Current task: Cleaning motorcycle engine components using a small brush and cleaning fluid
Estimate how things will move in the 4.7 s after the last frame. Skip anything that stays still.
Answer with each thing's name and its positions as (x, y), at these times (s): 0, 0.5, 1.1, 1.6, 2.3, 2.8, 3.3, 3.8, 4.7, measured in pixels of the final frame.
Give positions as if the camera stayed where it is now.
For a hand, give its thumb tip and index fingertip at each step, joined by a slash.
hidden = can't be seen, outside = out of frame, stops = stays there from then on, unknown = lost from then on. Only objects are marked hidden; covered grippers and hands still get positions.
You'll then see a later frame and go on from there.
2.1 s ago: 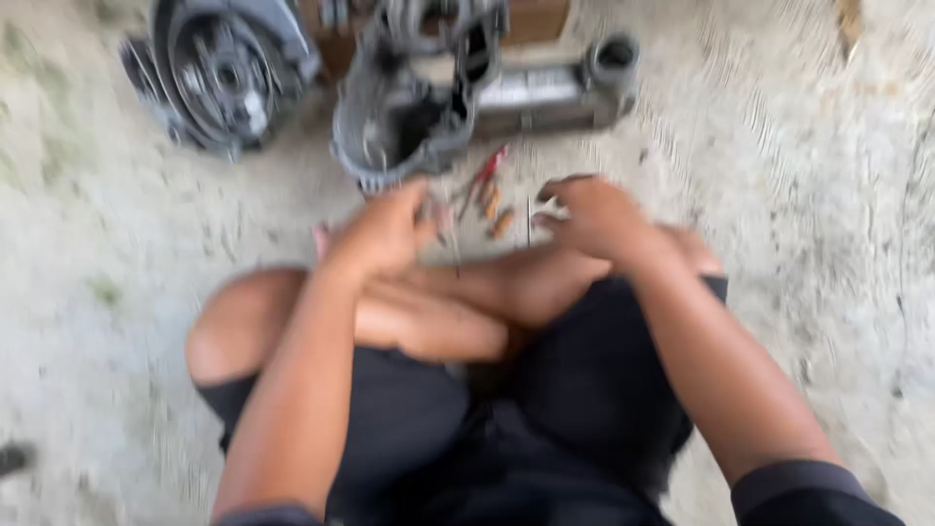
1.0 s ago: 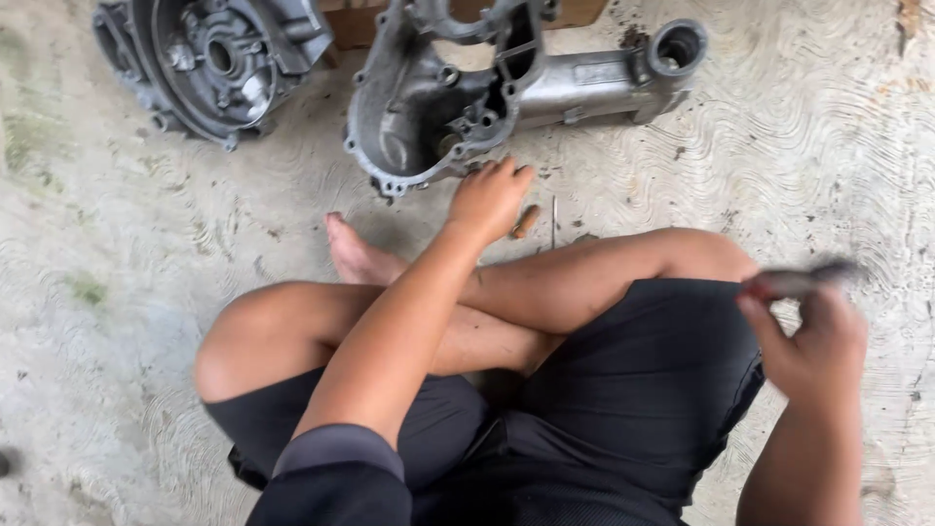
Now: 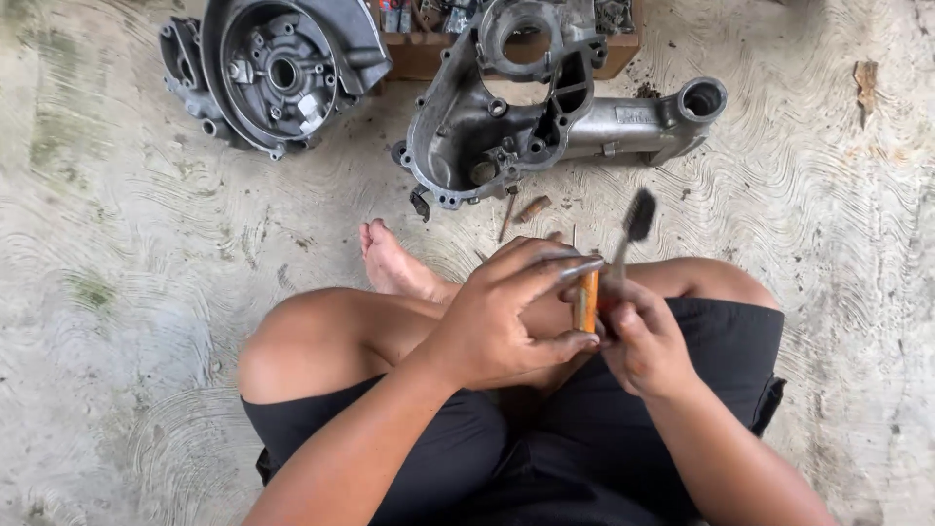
red-handled toothbrush: (621, 260) (544, 240) (644, 325) (604, 317) (660, 249) (628, 283) (650, 250) (630, 253) (590, 303)
rusty cylindrical metal pin: (586, 300) (517, 274) (563, 305) (539, 298) (541, 292) (548, 290) (542, 302) (536, 308) (533, 279)
left hand: (592, 339)/(590, 268) (528, 311)/(522, 237) (577, 346)/(561, 271) (538, 326)/(538, 267) (538, 315)/(537, 261) (550, 315)/(545, 257) (542, 329)/(536, 268) (541, 363)/(549, 267) (544, 312)/(540, 250)
right hand: (617, 311)/(581, 302) (576, 288)/(545, 292) (617, 324)/(620, 305) (598, 320)/(607, 290) (646, 245)/(635, 242) (641, 287)/(589, 289) (660, 232)/(664, 249) (626, 233)/(620, 253) (575, 289)/(593, 274)

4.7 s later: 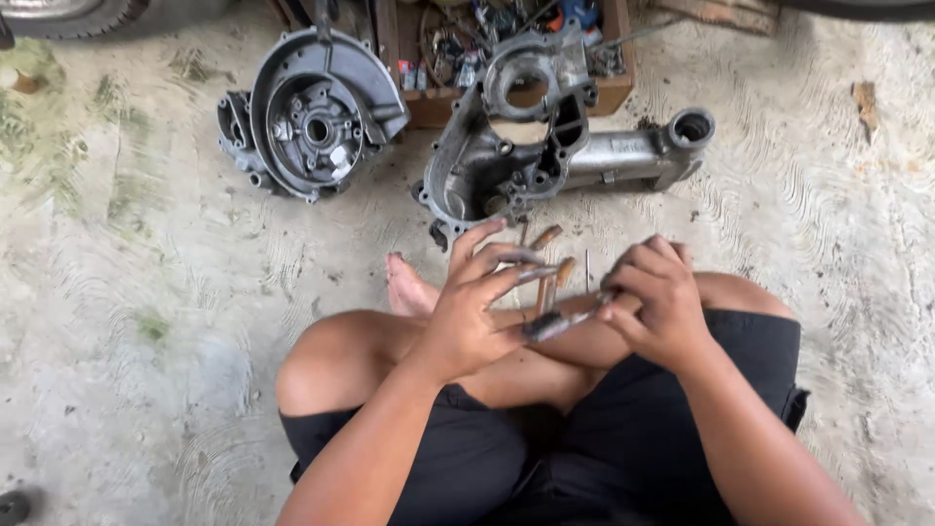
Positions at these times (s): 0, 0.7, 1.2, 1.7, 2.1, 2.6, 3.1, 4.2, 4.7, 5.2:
red-handled toothbrush: (592, 311) (554, 277) (504, 271) (505, 271) (526, 265) (650, 271) (602, 315) (621, 242) (502, 292) (538, 311)
rusty cylindrical metal pin: (545, 298) (561, 328) (531, 289) (532, 291) (552, 295) (580, 279) (546, 303) (546, 312) (546, 323) (582, 348)
left hand: (557, 329)/(551, 272) (566, 363)/(563, 289) (544, 316)/(535, 248) (538, 325)/(525, 257) (568, 352)/(551, 264) (594, 331)/(584, 249) (553, 321)/(543, 268) (552, 353)/(548, 274) (549, 368)/(544, 285) (591, 388)/(589, 314)
right hand: (587, 309)/(606, 298) (567, 285)/(566, 287) unknown

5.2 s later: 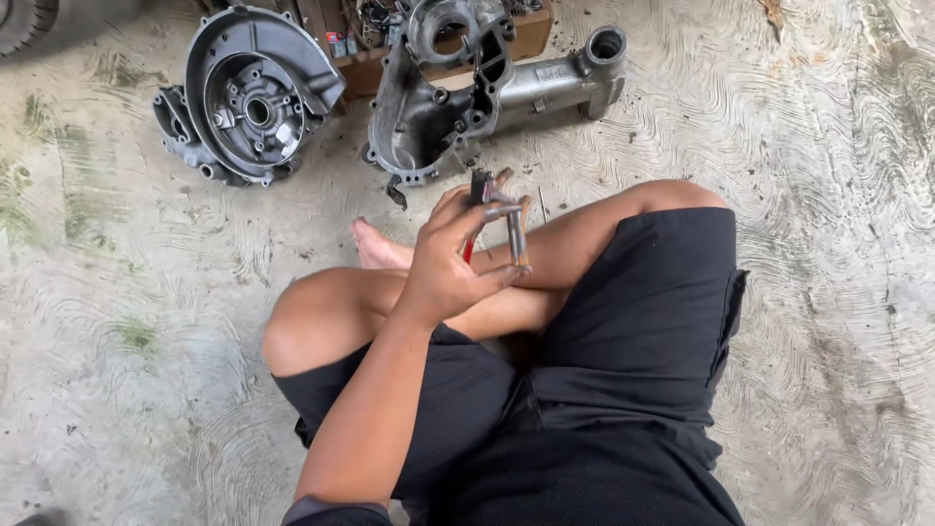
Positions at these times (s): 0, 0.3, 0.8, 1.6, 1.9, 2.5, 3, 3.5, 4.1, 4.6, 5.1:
red-handled toothbrush: (473, 216) (475, 199) (484, 224) (496, 257) (516, 208) (588, 179) (584, 166) (553, 218) (587, 179) (557, 196) (542, 207)
rusty cylindrical metal pin: (517, 240) (507, 219) (513, 227) (521, 238) (535, 210) (513, 210) (517, 208) (512, 215) (492, 203) (495, 212) (517, 235)
left hand: (531, 272)/(517, 210) (525, 248)/(494, 194) unknown
right hand: (741, 459)/(745, 445) (704, 432)/(710, 412) (587, 313)/(586, 244) (509, 299)/(510, 261) (507, 237)/(506, 222) (585, 172)/(586, 201) (578, 183)/(581, 189) (536, 224)/(538, 216) (578, 189)/(590, 191) (565, 204)/(571, 209) (522, 232)/(524, 238)

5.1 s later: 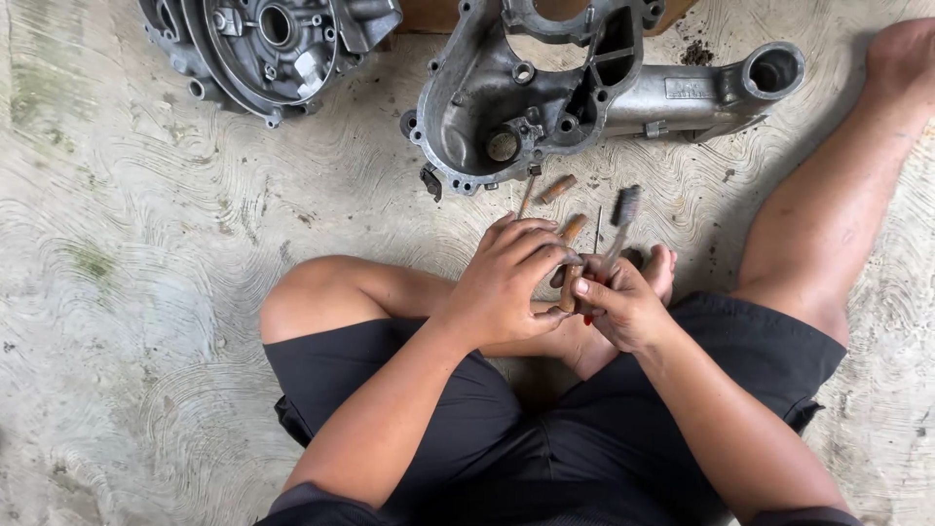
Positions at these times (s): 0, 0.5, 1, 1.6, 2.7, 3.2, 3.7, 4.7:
red-handled toothbrush: (609, 256) (612, 295) (650, 257) (616, 283) (634, 243) (629, 237) (573, 272) (626, 257)
rusty cylindrical metal pin: (570, 288) (556, 275) (556, 281) (559, 276) (561, 269) (548, 250) (538, 243) (577, 284)
left hand: (566, 307)/(570, 254) (547, 306)/(551, 255) (546, 307)/(554, 254) (568, 307)/(561, 248) (564, 310)/(564, 240) (550, 291)/(550, 226) (549, 287)/(548, 218) (591, 320)/(584, 254)
right hand: (576, 281)/(574, 284) (616, 294)/(630, 285) (631, 261)/(634, 259) (609, 273)/(582, 270) (622, 253)/(623, 261) (629, 252)/(624, 265) (580, 272)/(571, 283) (579, 282)/(580, 288)

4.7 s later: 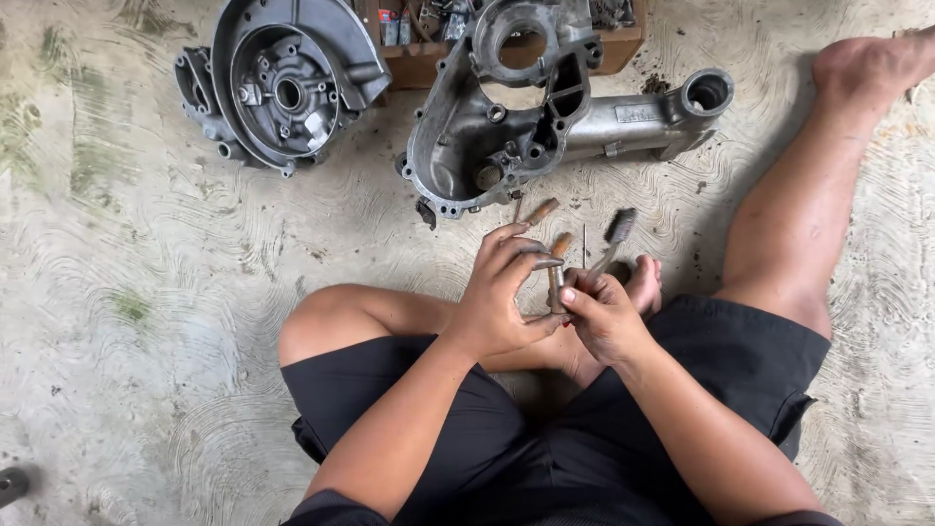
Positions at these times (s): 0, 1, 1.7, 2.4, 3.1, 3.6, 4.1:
red-handled toothbrush: (600, 263) (604, 264) (592, 265) (595, 300) (591, 263) (604, 273) (577, 263)
rusty cylindrical metal pin: (555, 289) (537, 284) (545, 289) (544, 289) (549, 295) (550, 294) (523, 291)
left hand: (567, 318)/(554, 259) (546, 320)/(535, 263) (552, 325)/(542, 266) (551, 325)/(540, 270) (549, 323)/(541, 269) (550, 326)/(544, 265) (521, 325)/(522, 264)
right hand: (560, 289)/(562, 295) (593, 266)/(610, 267) (583, 262)/(598, 273) (585, 280)/(597, 288) (589, 274)/(598, 267) (592, 281)/(608, 270) (573, 269)/(586, 260)

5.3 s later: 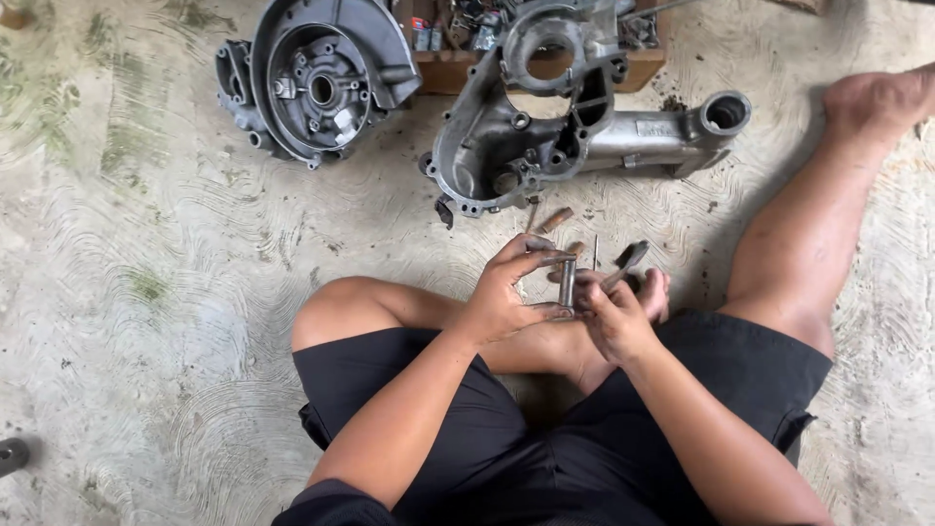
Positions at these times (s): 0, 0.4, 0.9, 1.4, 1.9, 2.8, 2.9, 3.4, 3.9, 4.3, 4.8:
red-handled toothbrush: (611, 281) (605, 291) (602, 286) (604, 309) (611, 279) (625, 260) (617, 277) (623, 279) (610, 280) (597, 296) (587, 309)
rusty cylindrical metal pin: (567, 283) (561, 289) (544, 284) (545, 282) (540, 284) (544, 274) (542, 276) (545, 285) (553, 289) (547, 287) (544, 286)
left hand: (571, 318)/(566, 259) (569, 319)/(560, 266) (556, 312)/(546, 260) (550, 309)/(547, 262) (541, 301)/(539, 262) (537, 291)/(541, 255) (536, 293)/(542, 256) (549, 307)/(545, 260) (559, 319)/(553, 268) (553, 322)/(547, 270) (550, 327)/(547, 269)
right hand: (585, 283)/(571, 278) (592, 292)/(584, 297) (592, 291)/(607, 290) (595, 314)/(621, 295) (600, 286)/(627, 277) (608, 273)/(634, 270) (605, 287)/(630, 277) (606, 284)/(624, 280) (595, 287)/(611, 283) (593, 289)/(607, 287) (584, 298)/(593, 303)

